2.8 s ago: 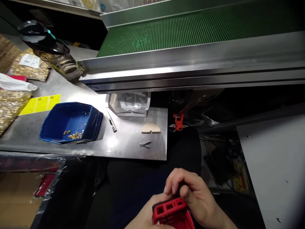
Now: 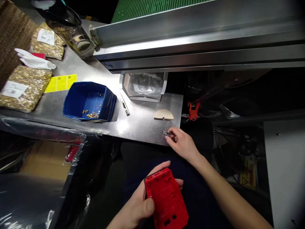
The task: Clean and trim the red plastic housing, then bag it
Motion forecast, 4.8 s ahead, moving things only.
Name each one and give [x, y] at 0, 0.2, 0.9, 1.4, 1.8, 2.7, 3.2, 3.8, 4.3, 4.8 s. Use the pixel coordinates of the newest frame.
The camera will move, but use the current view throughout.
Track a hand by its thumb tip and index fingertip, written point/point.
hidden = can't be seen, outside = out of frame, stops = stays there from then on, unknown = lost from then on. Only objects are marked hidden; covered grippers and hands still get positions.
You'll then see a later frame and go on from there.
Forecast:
red plastic housing with black trim: [166, 198] [169, 196] [169, 197] [173, 204] [168, 198] [158, 174] [163, 168] [172, 171] [173, 172] [176, 171]
small metal nail clipper: [168, 134] [177, 159] [167, 181] [165, 181] [167, 134] [143, 128] stops
left hand: [152, 205]/[167, 165] [160, 199]/[167, 162] [177, 199]/[169, 161] [179, 202]/[166, 159] [156, 189]/[165, 164] [146, 154]/[153, 144] [151, 147]/[161, 141] [169, 163]/[176, 158] [170, 163]/[177, 159] [182, 180]/[181, 161]
right hand: [168, 137]/[169, 136] [178, 160]/[175, 155] [173, 186]/[164, 179] [174, 188]/[167, 183] [166, 135]/[166, 132] [164, 185]/[162, 188] [168, 194]/[168, 189] [172, 183]/[168, 182] [173, 183]/[171, 183] [183, 168]/[184, 189]

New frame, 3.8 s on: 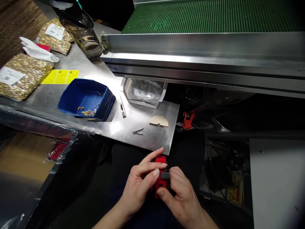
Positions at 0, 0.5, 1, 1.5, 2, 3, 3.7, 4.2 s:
red plastic housing with black trim: [161, 178] [163, 180] [165, 179] [158, 168] [161, 174] hidden [136, 195] [132, 191]
beige half-round pad: [159, 121] [159, 121] [159, 121] [159, 121] [159, 121] [159, 121] [156, 121] [163, 135]
left hand: [159, 170]/[167, 166] [160, 170]/[167, 166] [170, 189]/[171, 169] [152, 157]/[160, 153] [160, 168]/[166, 161] [149, 180]/[147, 146] [127, 169]/[141, 169] [127, 162]/[138, 166]
right hand: [160, 191]/[156, 191] [161, 191]/[159, 192] [172, 177]/[171, 199] [161, 189]/[158, 186] [162, 180]/[157, 179] unknown

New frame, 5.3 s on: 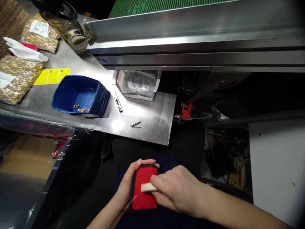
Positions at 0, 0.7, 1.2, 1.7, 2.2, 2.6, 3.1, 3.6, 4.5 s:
red plastic housing with black trim: [144, 188] [140, 194] [134, 189] [132, 184] [126, 180] [127, 186] [133, 177] [155, 156] [162, 176]
beige half-round pad: [149, 187] [150, 198] [144, 184] [135, 176] [129, 179] [133, 174] [153, 131] [153, 127] [153, 127]
left hand: [141, 160]/[154, 162] [137, 163]/[149, 166] [133, 162]/[144, 167] [131, 158]/[142, 163] [123, 155]/[136, 160] [122, 159]/[135, 163] [123, 155]/[137, 159] [133, 155]/[141, 147] [146, 164]/[152, 146]
right hand: [158, 195]/[161, 193] [153, 197]/[156, 194] [145, 191]/[149, 191] [139, 185]/[144, 184] [133, 183]/[137, 181] [134, 179]/[139, 179] [151, 127]/[153, 124] [159, 144]/[157, 150] [162, 142]/[157, 159]

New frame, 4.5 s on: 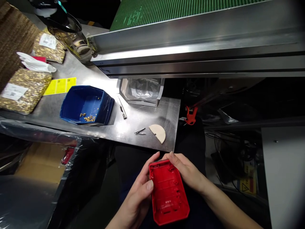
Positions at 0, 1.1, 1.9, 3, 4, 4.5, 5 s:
red plastic housing with black trim: [169, 191] [118, 183] [117, 187] [120, 186] [159, 144] [157, 142] [151, 135]
beige half-round pad: [158, 132] [158, 132] [158, 132] [158, 132] [158, 132] [159, 119] [158, 115]
orange air blow gun: [191, 115] [188, 117] [153, 195] [145, 185] [188, 114] stops
left hand: [153, 179]/[157, 156] [105, 178]/[119, 166] [125, 187]/[105, 170] [113, 197]/[125, 164] [164, 156]/[159, 136] [153, 151]/[161, 131] [149, 125]/[151, 118]
right hand: [167, 154]/[163, 170] [193, 119]/[186, 114] [163, 194]/[167, 192] [153, 187]/[160, 184] [194, 121]/[190, 113] [164, 126]/[163, 120] [193, 126]/[187, 126]

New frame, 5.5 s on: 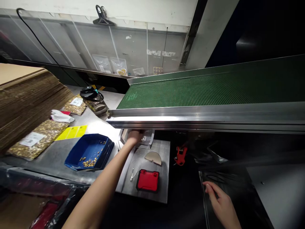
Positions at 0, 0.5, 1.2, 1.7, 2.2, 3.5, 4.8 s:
red plastic housing with black trim: [148, 181] [148, 181] [148, 181] [148, 181] [148, 181] [172, 192] [165, 204]
small clear plastic bag: hidden [142, 137] [168, 181] [158, 199] outside [167, 182] [161, 199]
left hand: [145, 132]/[142, 132] [145, 137]/[142, 135] [162, 178]/[162, 187] [154, 187]/[144, 196] outside [159, 198]/[162, 201] [152, 197]/[153, 204]
right hand: [207, 187]/[203, 184] [182, 184]/[178, 183] [158, 195]/[161, 183] [163, 191]/[175, 203] outside/[153, 214] [177, 202]/[180, 204] [169, 218]/[168, 207]

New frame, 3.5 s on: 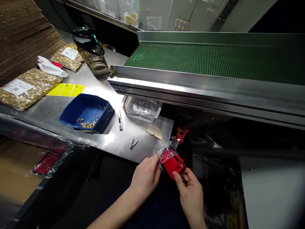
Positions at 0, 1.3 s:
red plastic housing with black trim: [172, 163] [164, 172]
small clear plastic bag: [166, 154] [158, 167]
left hand: [156, 166]/[159, 169] [150, 164]/[150, 170]
right hand: [175, 172]/[175, 174] [164, 182]/[164, 174]

